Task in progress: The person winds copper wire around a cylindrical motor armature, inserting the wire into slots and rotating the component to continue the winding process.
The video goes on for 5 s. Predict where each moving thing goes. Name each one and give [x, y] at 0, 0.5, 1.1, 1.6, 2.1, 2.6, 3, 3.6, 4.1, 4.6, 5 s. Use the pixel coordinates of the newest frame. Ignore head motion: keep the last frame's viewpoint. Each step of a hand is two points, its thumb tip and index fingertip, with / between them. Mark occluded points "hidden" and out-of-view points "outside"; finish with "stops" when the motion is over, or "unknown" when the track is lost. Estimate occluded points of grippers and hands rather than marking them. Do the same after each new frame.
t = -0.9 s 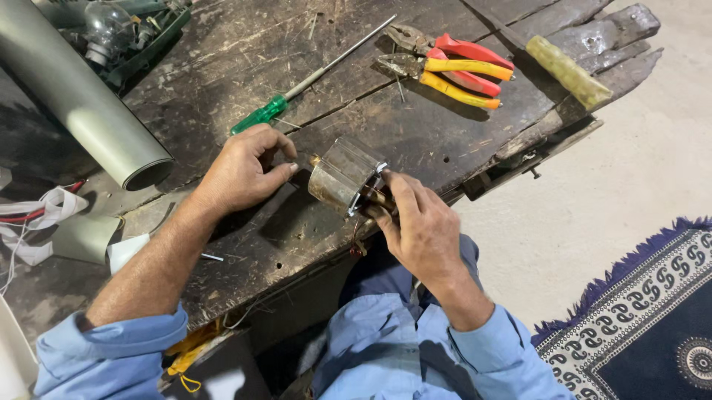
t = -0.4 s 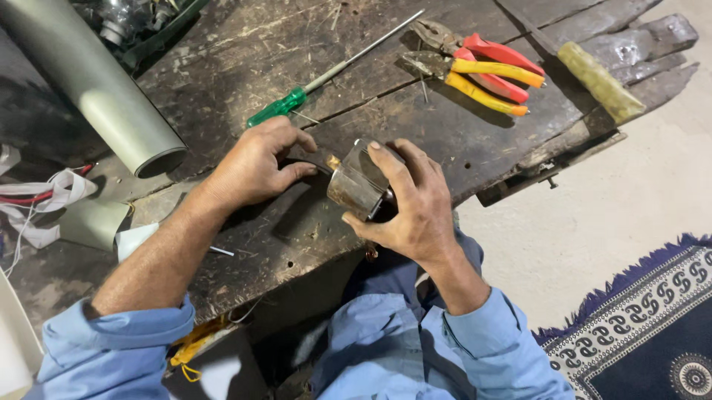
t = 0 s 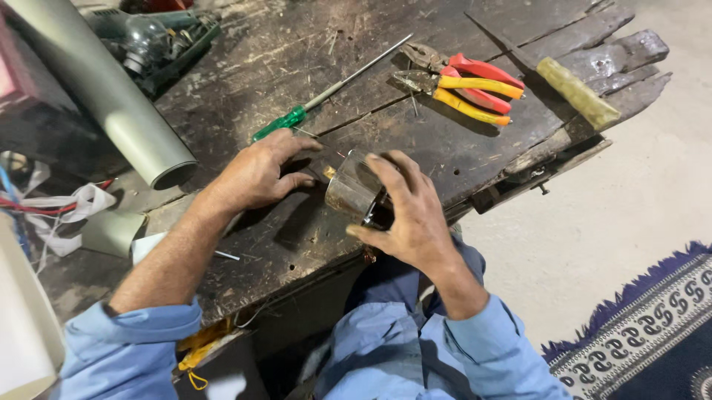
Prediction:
thin copper wire: [316, 139] [408, 211] [422, 209] [418, 224] [425, 247] [399, 222] [405, 229] [415, 252] [449, 295] [480, 336] [407, 281]
left hand: [310, 187]/[316, 149] [307, 185]/[325, 151] [312, 187]/[327, 154] [306, 183]/[307, 158] [312, 178]/[328, 166] [307, 182]/[328, 162] [389, 231]/[409, 174] [381, 227]/[399, 180] [389, 227]/[405, 173] [461, 345]/[456, 327] [364, 260]/[379, 276]
right hand: [353, 231]/[376, 159] [421, 228]/[428, 217] [443, 224]/[439, 214] [443, 243]/[435, 231] [476, 285]/[467, 271] [408, 249]/[412, 220] [419, 252]/[420, 230] [443, 289]/[433, 267] [497, 363]/[488, 348] [539, 344]/[541, 340] [405, 244]/[402, 236]

